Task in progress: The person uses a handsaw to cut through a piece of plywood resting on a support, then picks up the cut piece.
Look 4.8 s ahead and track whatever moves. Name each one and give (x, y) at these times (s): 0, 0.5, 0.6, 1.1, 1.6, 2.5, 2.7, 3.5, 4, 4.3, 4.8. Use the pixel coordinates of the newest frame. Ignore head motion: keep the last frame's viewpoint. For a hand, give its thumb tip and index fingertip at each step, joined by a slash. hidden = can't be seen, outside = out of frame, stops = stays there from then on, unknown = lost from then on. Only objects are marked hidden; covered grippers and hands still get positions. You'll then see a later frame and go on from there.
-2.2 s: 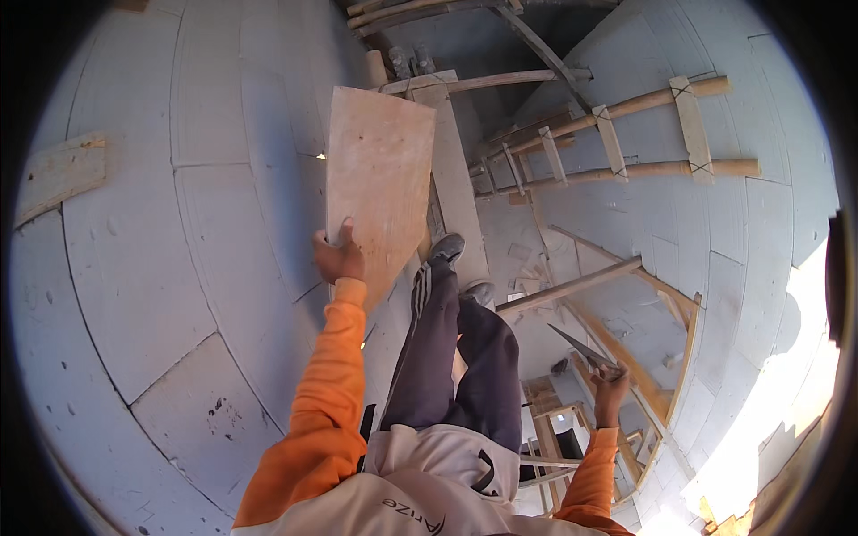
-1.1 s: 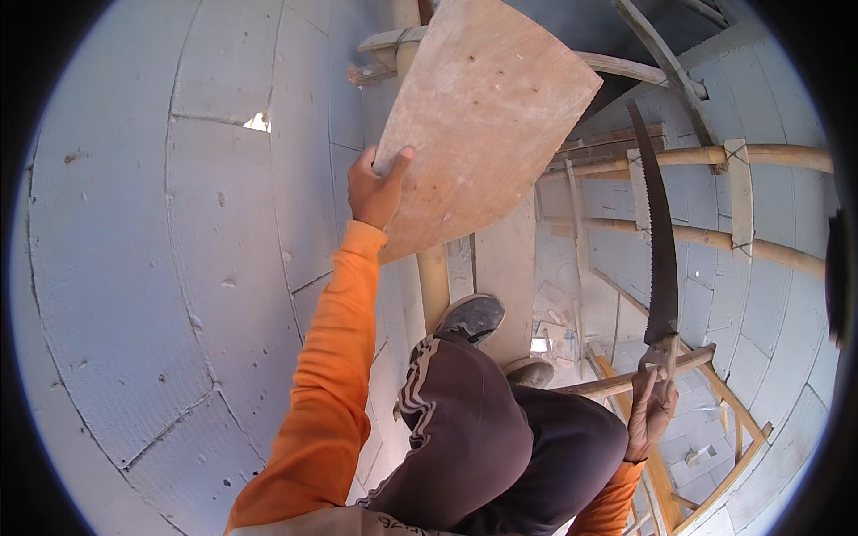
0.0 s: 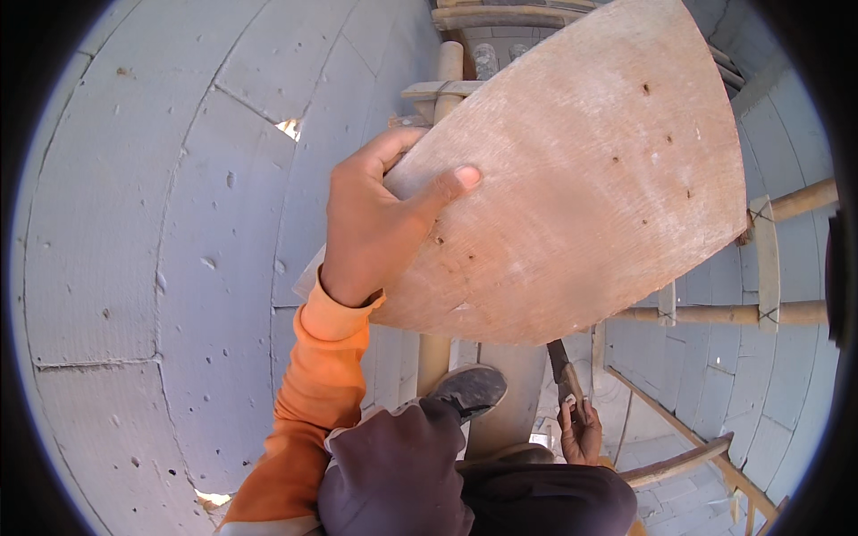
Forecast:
plywood board: (550, 208) (532, 189) (515, 179) (514, 183) (485, 190) (493, 187) (502, 193) (492, 192) (487, 191) stops
handsaw with wooden handle: (559, 359) (548, 352) (543, 342) (547, 374) (623, 308) (575, 256) (623, 262) (552, 263) (521, 253) (521, 256) (523, 248)
left hand: (482, 171)/(448, 158) (515, 149)/(484, 118) (508, 140)/(482, 109) (505, 148)/(496, 116) (468, 148)/(470, 113) (466, 157)/(485, 114) (478, 162)/(496, 122) (474, 159)/(488, 122) (470, 147)/(485, 108) (470, 151)/(483, 109) (463, 152)/(480, 113)
right hand: (590, 403)/(582, 399) (565, 424)/(579, 413) (565, 418)/(581, 404) (578, 453)/(588, 442) (636, 428)/(636, 393) (574, 345)/(595, 324) (603, 372)/(616, 351) (551, 350)/(571, 331) (523, 335)/(539, 314) (525, 339)/(540, 319) (529, 323)/(546, 302)

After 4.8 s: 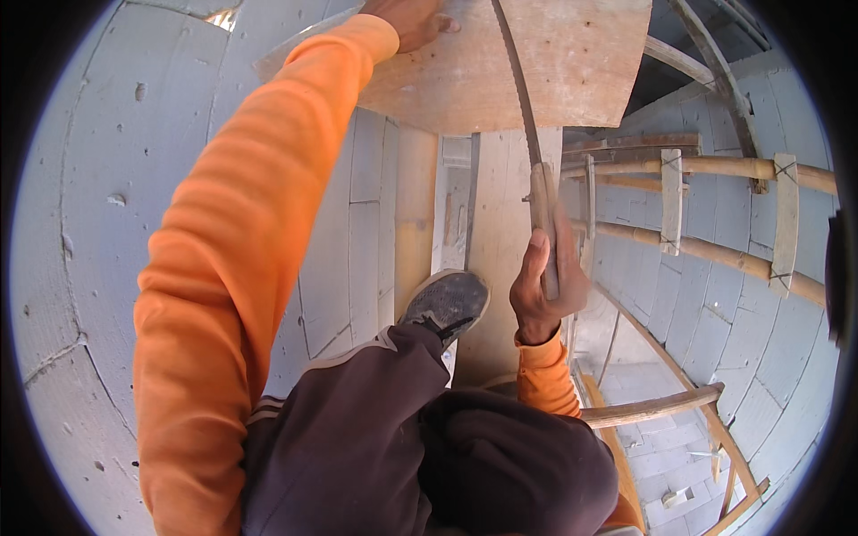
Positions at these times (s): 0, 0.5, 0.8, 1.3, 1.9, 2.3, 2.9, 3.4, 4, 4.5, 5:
handsaw with wooden handle: (531, 134) (547, 158) (538, 158) (527, 159) (531, 160) (532, 154) (522, 115) (527, 123) (519, 111) (524, 92) (530, 145)
left hand: (447, 17)/outside (448, 19)/outside (444, 17)/outside (441, 14)/outside (446, 18)/outside (443, 18)/outside (446, 19)/outside (447, 20)/outside (439, 20)/outside (445, 41)/outside (447, 36)/outside
right hand: (537, 234)/(561, 208) (553, 258)/(574, 236) (548, 262)/(569, 242) (544, 264)/(560, 240) (542, 257)/(562, 234) (540, 247)/(560, 224) (530, 206)/(554, 178) (536, 217)/(558, 189) (531, 202)/(552, 171) (538, 185)/(562, 156) (543, 265)/(563, 239)

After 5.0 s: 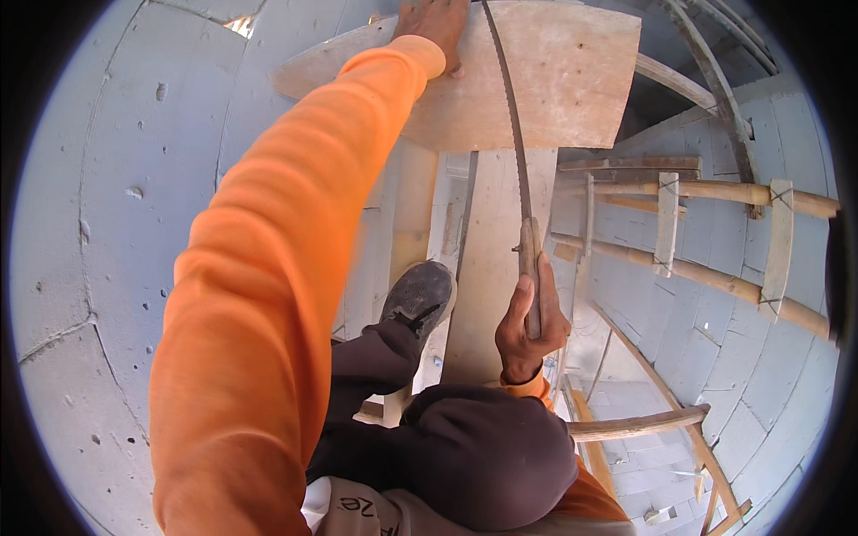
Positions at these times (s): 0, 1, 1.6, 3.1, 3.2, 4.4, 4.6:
handsaw with wooden handle: (520, 167) (524, 173) (526, 109) (516, 150) (523, 166) (524, 117) (515, 150)
right hand: (526, 278)/(546, 255) (530, 271)/(549, 248) (535, 175)/(556, 148) (529, 236)/(547, 214) (531, 262)/(546, 241) (536, 193)/(554, 165) (525, 238)/(545, 211)

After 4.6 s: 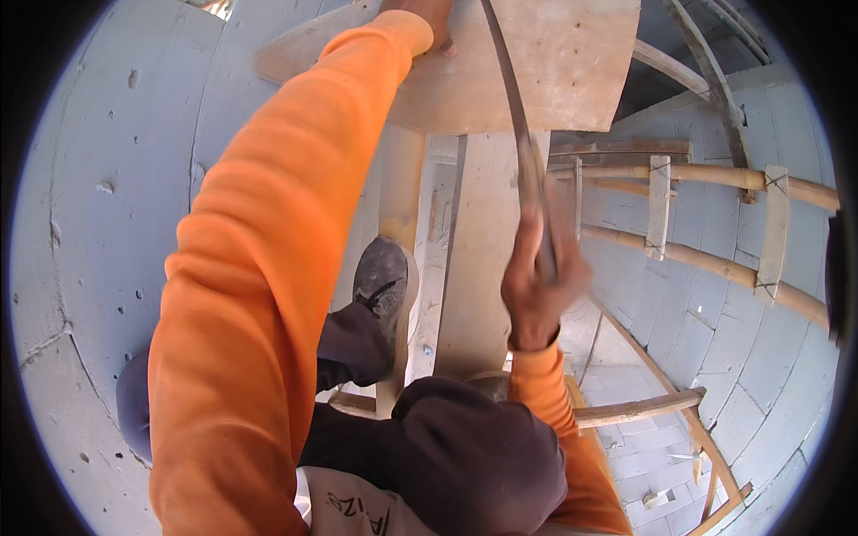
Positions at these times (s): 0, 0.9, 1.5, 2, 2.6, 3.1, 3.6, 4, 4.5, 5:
handsaw with wooden handle: (520, 123) (522, 91) (529, 164) (529, 179) (528, 78) (523, 69) (523, 88) (527, 83) (524, 69) (522, 73)
right hand: (531, 220)/(553, 191) (534, 172)/(554, 144) (528, 267)/(548, 240) (530, 284)/(549, 257) (537, 174)/(558, 145) (533, 156)/(558, 128) (537, 160)/(560, 131) (535, 176)/(560, 147) (535, 151)/(559, 123) (528, 160)/(553, 130)

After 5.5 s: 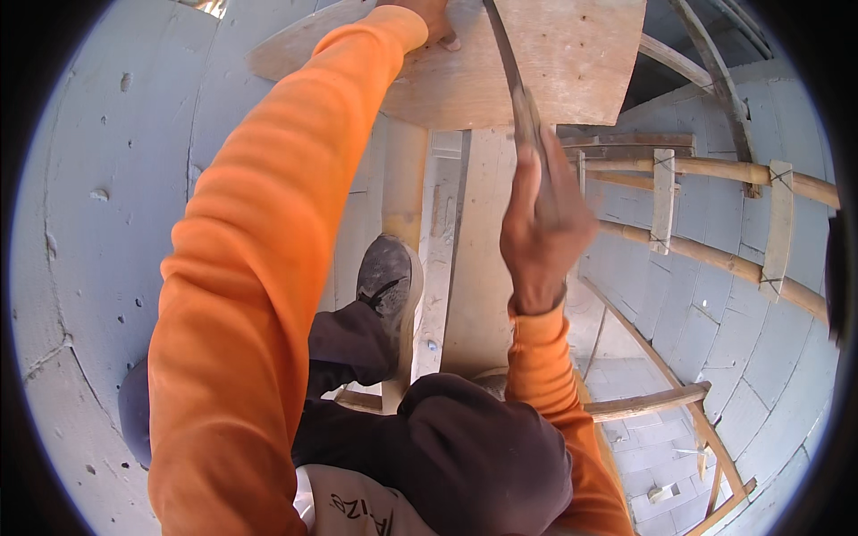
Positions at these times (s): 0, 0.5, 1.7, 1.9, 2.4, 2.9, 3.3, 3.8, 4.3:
plywood board: (469, 62) (460, 63) (454, 63) (455, 63) (457, 64) (446, 58) (458, 67) (458, 72) (474, 68)
handsaw with wooden handle: (517, 87) (509, 119) (516, 142) (504, 105) (510, 141) (504, 162) (506, 107) (510, 141) (517, 156)
right hand: (528, 179)/(550, 148) (520, 211)/(543, 182) (536, 217)/(556, 190) (525, 199)/(548, 171) (521, 233)/(544, 205) (520, 254)/(543, 226) (520, 199)/(544, 171) (522, 222)/(544, 193) (523, 228)/(543, 199)

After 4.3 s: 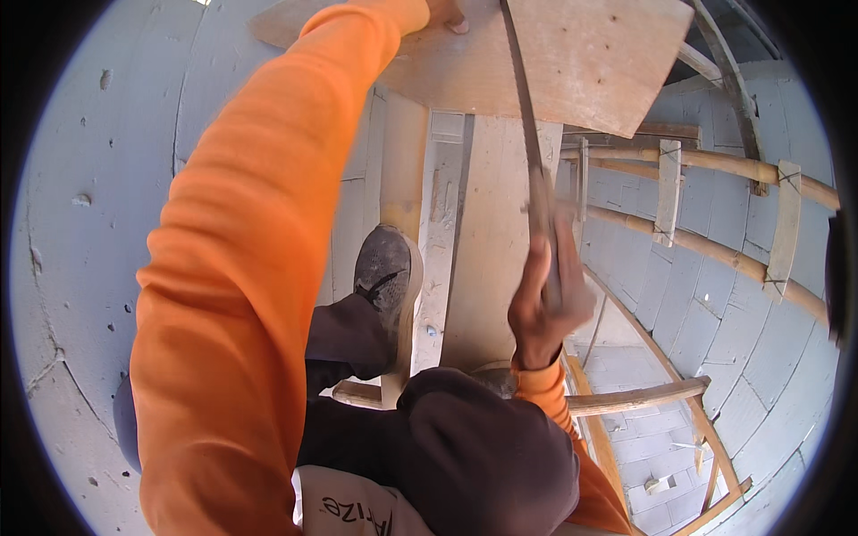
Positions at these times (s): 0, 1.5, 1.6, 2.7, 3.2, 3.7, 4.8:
plywood board: (485, 54) (478, 50) (485, 55) (466, 54) (469, 54) (473, 53) (480, 58)
handsaw with wooden handle: (532, 147) (532, 135) (534, 80) (514, 125) (513, 138) (521, 167) (533, 199)
left hand: (454, 7)/outside (472, 17)/outside (480, 20)/outside (466, 17)/outside (464, 12)/outside (473, 14)/outside (478, 14)/outside
right hand: (537, 224)/(559, 195) (542, 219)/(563, 190) (541, 138)/(561, 108) (528, 215)/(548, 188) (522, 225)/(542, 200) (528, 264)/(548, 239) (532, 285)/(552, 262)

